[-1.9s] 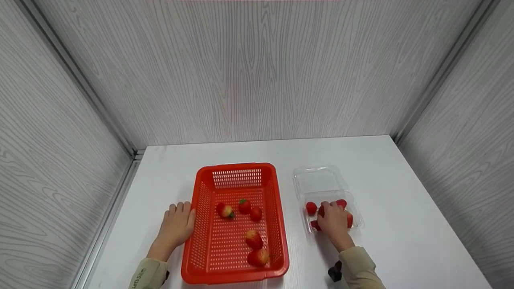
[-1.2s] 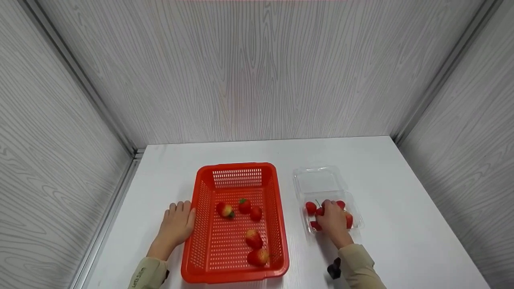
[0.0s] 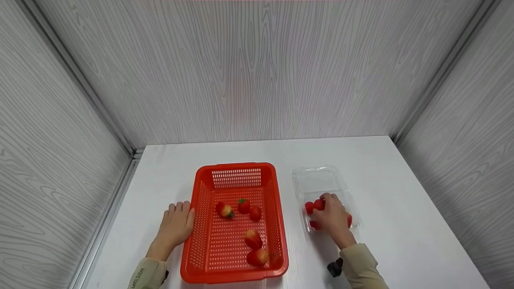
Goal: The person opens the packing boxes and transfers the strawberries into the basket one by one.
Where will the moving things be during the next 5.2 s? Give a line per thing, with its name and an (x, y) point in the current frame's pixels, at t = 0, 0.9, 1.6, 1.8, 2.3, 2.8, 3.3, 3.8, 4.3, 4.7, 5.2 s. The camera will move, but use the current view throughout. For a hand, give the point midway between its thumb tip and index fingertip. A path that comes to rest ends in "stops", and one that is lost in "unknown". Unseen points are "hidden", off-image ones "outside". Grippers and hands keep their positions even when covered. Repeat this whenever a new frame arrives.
small red strawberry: (319, 204) (277, 197) (237, 207) (232, 208) (231, 218) stops
right hand: (313, 200) (271, 194) (230, 204) (226, 207) (226, 216) (229, 210) (248, 193) (292, 187) (315, 202) (309, 207) (301, 207)

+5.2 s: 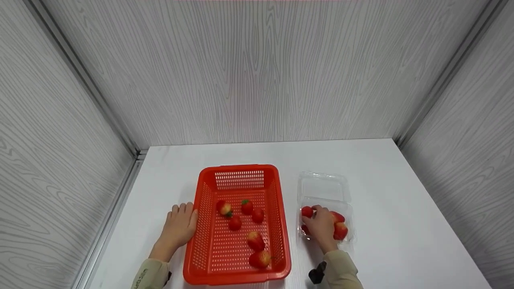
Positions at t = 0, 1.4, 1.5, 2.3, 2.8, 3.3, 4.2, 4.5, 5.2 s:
small red strawberry: (307, 212) (305, 212) (305, 212) (308, 212) (305, 202) (283, 194) (244, 203) (243, 210) (245, 218)
right hand: (303, 209) (302, 208) (300, 206) (302, 207) (298, 199) (276, 191) (237, 203) (237, 208) (241, 215)

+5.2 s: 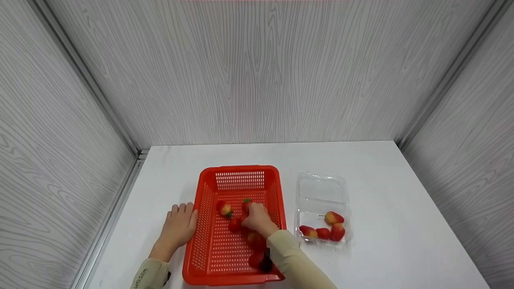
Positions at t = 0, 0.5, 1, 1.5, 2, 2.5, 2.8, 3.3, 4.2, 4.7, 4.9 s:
large red and yellow strawberry: (334, 218) (334, 218) (334, 218) (334, 218) (334, 218) (334, 218) (334, 218) (334, 218) (328, 216) (325, 215) (323, 216)
right hand: (241, 216) (241, 215) (240, 203) (263, 194) (292, 193) (310, 205) (310, 209) (306, 213) (315, 209) stops

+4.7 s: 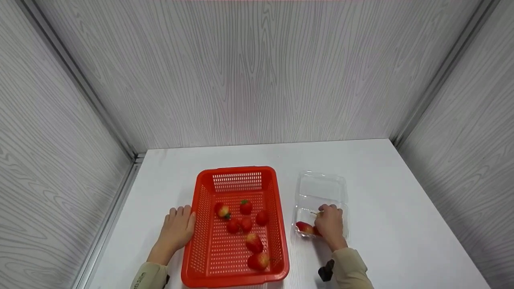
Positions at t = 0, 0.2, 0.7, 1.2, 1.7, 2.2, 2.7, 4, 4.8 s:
large red and yellow strawberry: (322, 214) (320, 215) (316, 214) (313, 208) (299, 201) (272, 207) (243, 231) (229, 252) (231, 252)
right hand: (315, 210) (313, 209) (312, 211) (308, 206) (294, 197) (266, 204) (236, 231) (227, 246) (269, 195)

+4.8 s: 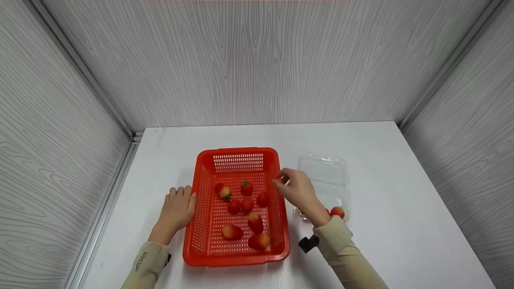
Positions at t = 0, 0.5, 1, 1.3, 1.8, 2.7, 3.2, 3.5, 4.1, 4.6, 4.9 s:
large red and yellow strawberry: (307, 212) (307, 212) (305, 210) (306, 210) (306, 206) (306, 188) (269, 193) (256, 203) (246, 215) (245, 222) (245, 228)
right hand: (271, 177) (318, 185) (302, 203) (300, 207) (301, 202) (300, 184) (263, 189) (250, 199) (240, 211) (240, 218) (242, 224)

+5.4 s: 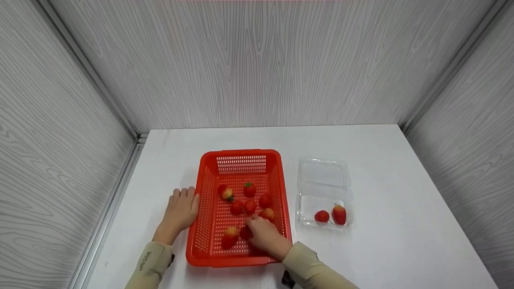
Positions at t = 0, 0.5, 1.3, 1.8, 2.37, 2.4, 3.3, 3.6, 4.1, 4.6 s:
small red strawberry: (321, 216) (321, 216) (321, 216) (321, 216) (321, 217) (320, 217) (319, 198) (313, 191) (292, 184) (268, 183)
right hand: (245, 229) (244, 227) (289, 188) (316, 205) (317, 213) (317, 213) (315, 195) (307, 187) (287, 181) (262, 179)

